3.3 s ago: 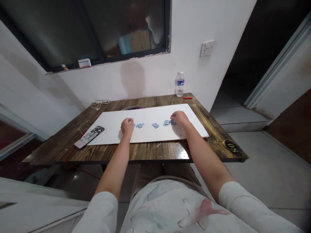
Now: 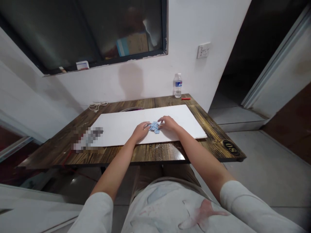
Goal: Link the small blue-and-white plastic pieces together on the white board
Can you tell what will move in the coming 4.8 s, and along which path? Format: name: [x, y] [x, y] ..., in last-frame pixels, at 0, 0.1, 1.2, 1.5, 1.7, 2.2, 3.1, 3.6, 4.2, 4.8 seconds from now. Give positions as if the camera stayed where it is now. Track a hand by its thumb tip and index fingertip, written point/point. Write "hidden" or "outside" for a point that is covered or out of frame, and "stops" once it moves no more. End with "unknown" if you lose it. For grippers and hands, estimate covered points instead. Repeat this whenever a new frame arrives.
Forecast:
bunch of small blue-and-white pieces: [155, 127] [155, 127] [160, 130] [158, 127] [162, 126] [159, 136] [155, 136] [153, 136] [152, 139] [144, 141]
left hand: [150, 127]/[152, 123] [152, 129]/[153, 125] [160, 135]/[163, 126] [155, 128]/[153, 123] [167, 129]/[164, 121] [159, 143]/[160, 135] [157, 136]/[161, 135] [155, 145]/[158, 137] [155, 147]/[159, 137] [146, 148]/[149, 140]
right hand: [159, 127]/[158, 122] [159, 127]/[158, 122] [164, 131]/[160, 126] [165, 130]/[162, 126] [166, 125]/[164, 124] [166, 121]/[167, 121] [162, 128]/[164, 126] stops

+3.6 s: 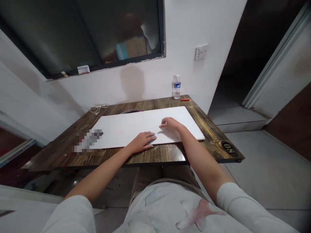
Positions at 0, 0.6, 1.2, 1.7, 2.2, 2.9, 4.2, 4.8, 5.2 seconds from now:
bunch of small blue-and-white pieces: [152, 138] [151, 141] [143, 143] [140, 141] [138, 139] [136, 138] [135, 130] [146, 124] [151, 123]
left hand: [154, 147]/[157, 139] [153, 148]/[158, 138] [145, 149]/[148, 142] [136, 145]/[143, 144] [137, 146]/[140, 141] [133, 140]/[138, 137] [136, 123]/[134, 120] [148, 119]/[147, 117] [154, 122]/[151, 118]
right hand: [160, 127]/[162, 126] [159, 129]/[161, 128] [159, 129]/[161, 128] [159, 129]/[161, 129] [159, 128]/[161, 129] [158, 128]/[161, 129] [139, 146]/[140, 144] [149, 127]/[150, 128] [152, 124]/[154, 125]

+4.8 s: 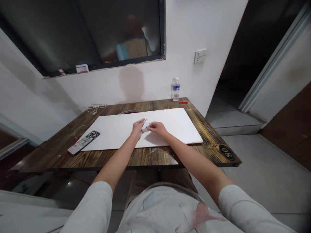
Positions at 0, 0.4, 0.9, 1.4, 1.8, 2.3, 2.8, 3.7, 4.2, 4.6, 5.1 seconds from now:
bunch of small blue-and-white pieces: [145, 126] [149, 125] [150, 126] [151, 127] [149, 126] [151, 126] [148, 130] [152, 125] [154, 128] stops
left hand: [146, 121]/[145, 118] [153, 124]/[150, 120] [153, 127]/[150, 119] [154, 128]/[150, 119] [153, 130]/[150, 119] [154, 129]/[152, 122] [148, 121]/[150, 122] [150, 122]/[151, 123] [153, 130]/[154, 129] stops
right hand: [147, 129]/[148, 129] [151, 126]/[152, 127] [151, 125]/[153, 127] [152, 126]/[154, 125] [152, 123]/[151, 123] [153, 121]/[154, 123] [149, 127]/[151, 130] [153, 125]/[154, 124] [156, 131]/[154, 128] stops

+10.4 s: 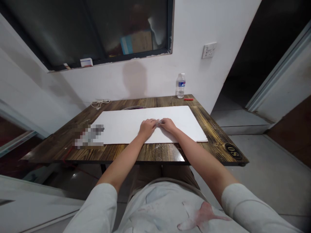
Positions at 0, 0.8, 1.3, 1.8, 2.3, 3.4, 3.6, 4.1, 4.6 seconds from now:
left hand: [156, 125]/[159, 120] [154, 125]/[155, 123] [155, 126]/[158, 121] [157, 125]/[157, 123] [151, 121]/[152, 122] [153, 122]/[155, 120] [153, 124]/[154, 122] [153, 125]/[155, 122] [153, 124]/[153, 124]

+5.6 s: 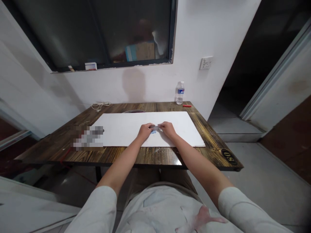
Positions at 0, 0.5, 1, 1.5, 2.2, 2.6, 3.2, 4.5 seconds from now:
bunch of small blue-and-white pieces: [155, 127] [156, 127] [154, 127] [149, 124] [150, 124] [151, 124] [154, 127] [154, 127]
left hand: [154, 129]/[156, 126] [153, 129]/[155, 126] [153, 128]/[156, 126] [149, 126]/[150, 122] [149, 126]/[151, 125] [149, 126]/[152, 125] [152, 128]/[156, 125] [152, 128]/[155, 124]
right hand: [159, 126]/[157, 125] [160, 127]/[159, 128] [158, 126]/[156, 126] [154, 134]/[153, 131] [154, 134]/[155, 136] [154, 133]/[153, 133] [158, 129]/[155, 125] [158, 128]/[155, 127]

